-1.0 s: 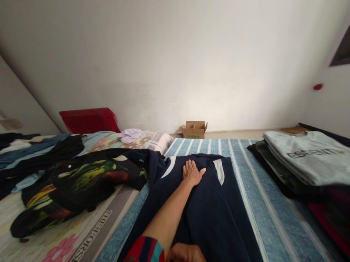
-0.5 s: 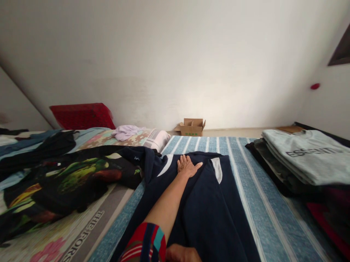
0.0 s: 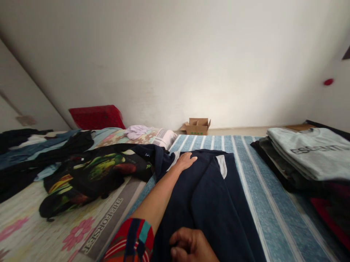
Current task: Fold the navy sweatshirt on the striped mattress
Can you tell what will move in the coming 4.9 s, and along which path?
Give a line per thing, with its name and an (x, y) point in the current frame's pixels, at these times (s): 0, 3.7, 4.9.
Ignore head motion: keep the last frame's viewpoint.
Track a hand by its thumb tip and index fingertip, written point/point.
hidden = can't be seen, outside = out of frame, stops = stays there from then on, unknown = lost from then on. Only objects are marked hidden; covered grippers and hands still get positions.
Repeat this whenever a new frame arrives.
navy sweatshirt: (201, 195) (219, 209) (211, 197)
left hand: (196, 157)/(193, 155) (233, 191)/(231, 169) (196, 158)/(198, 154)

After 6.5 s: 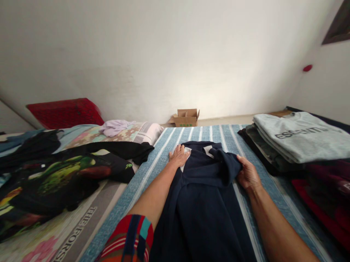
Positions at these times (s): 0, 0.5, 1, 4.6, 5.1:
navy sweatshirt: (203, 193) (205, 203) (202, 236) (206, 221) (208, 208)
left hand: (189, 151)/(184, 146) (180, 165)/(180, 161) outside/(148, 252) outside unknown
right hand: (236, 156)/(235, 158) (237, 162)/(239, 163) (218, 198)/(215, 193) (223, 200)/(215, 195) (225, 168)/(222, 167)

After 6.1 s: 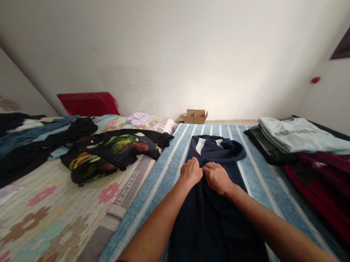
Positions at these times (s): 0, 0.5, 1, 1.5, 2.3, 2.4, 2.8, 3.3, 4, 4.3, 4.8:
navy sweatshirt: (212, 186) (210, 186) (211, 184) (212, 181) (215, 189) (216, 190) (216, 192) (216, 191) (217, 191) (219, 191) (219, 193)
left hand: (200, 168)/(196, 164) (196, 164)/(197, 167) (196, 168)/(199, 171) (205, 180)/(203, 169) (208, 181)/(204, 169) (208, 180)/(204, 169) (203, 214)/(200, 192) (201, 228)/(198, 201) (201, 232)/(199, 209) stops
right hand: (207, 172)/(206, 175) (203, 180)/(196, 170) (209, 171)/(207, 173) (220, 160)/(218, 162) (208, 168)/(204, 162) (207, 168)/(204, 161) (196, 186)/(196, 172) (193, 193)/(196, 177) (198, 203)/(196, 188) (199, 218)/(196, 208) (205, 257)/(198, 236)

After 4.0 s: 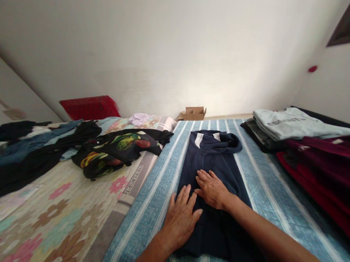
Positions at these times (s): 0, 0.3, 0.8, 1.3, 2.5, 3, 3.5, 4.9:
left hand: (199, 212)/(197, 194) (198, 209)/(197, 193) (197, 211)/(197, 194) (200, 211)/(197, 194) (188, 236)/(198, 223) (186, 232)/(191, 219) (192, 228)/(201, 222) (201, 255)/(203, 241)
right hand: (196, 189)/(195, 177) (197, 200)/(194, 193) (202, 229)/(196, 214) (208, 241)/(201, 236) (214, 227)/(207, 228) (188, 218)/(181, 207) (185, 245)/(180, 236) (204, 215)/(200, 212)

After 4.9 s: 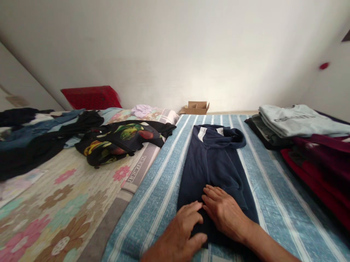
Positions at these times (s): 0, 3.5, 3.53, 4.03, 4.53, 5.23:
navy sweatshirt: (215, 170) (212, 160) (212, 160) (215, 169) stops
left hand: (202, 241)/(204, 229) (206, 131)/(201, 128) (205, 131)/(201, 127) (209, 145)/(201, 140) (211, 153)/(203, 147) (211, 162)/(204, 152)

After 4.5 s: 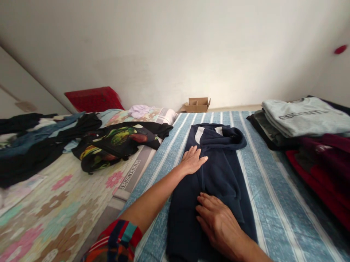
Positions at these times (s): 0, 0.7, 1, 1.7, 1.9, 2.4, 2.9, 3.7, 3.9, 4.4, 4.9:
navy sweatshirt: (212, 173) (212, 173) (212, 173) (208, 167) (209, 163) (208, 163) (209, 162) stops
left hand: (207, 157)/(200, 149) (207, 166)/(201, 154) (206, 166)/(200, 154) (200, 140)/(202, 140) (204, 134)/(207, 133) (209, 136)/(209, 131) (210, 135)/(211, 130) (214, 131)/(213, 130) (224, 132)/(227, 129) (219, 134)/(223, 135) (219, 131)/(220, 132)
right hand: (201, 216)/(194, 212) outside/(181, 258) (185, 261)/(184, 251) (225, 144)/(222, 146) (225, 129)/(224, 130) (242, 120)/(243, 122) (270, 142)/(271, 144) (267, 140)/(271, 137) (266, 137)/(269, 138) (269, 134)/(274, 143) (283, 133)/(288, 145)

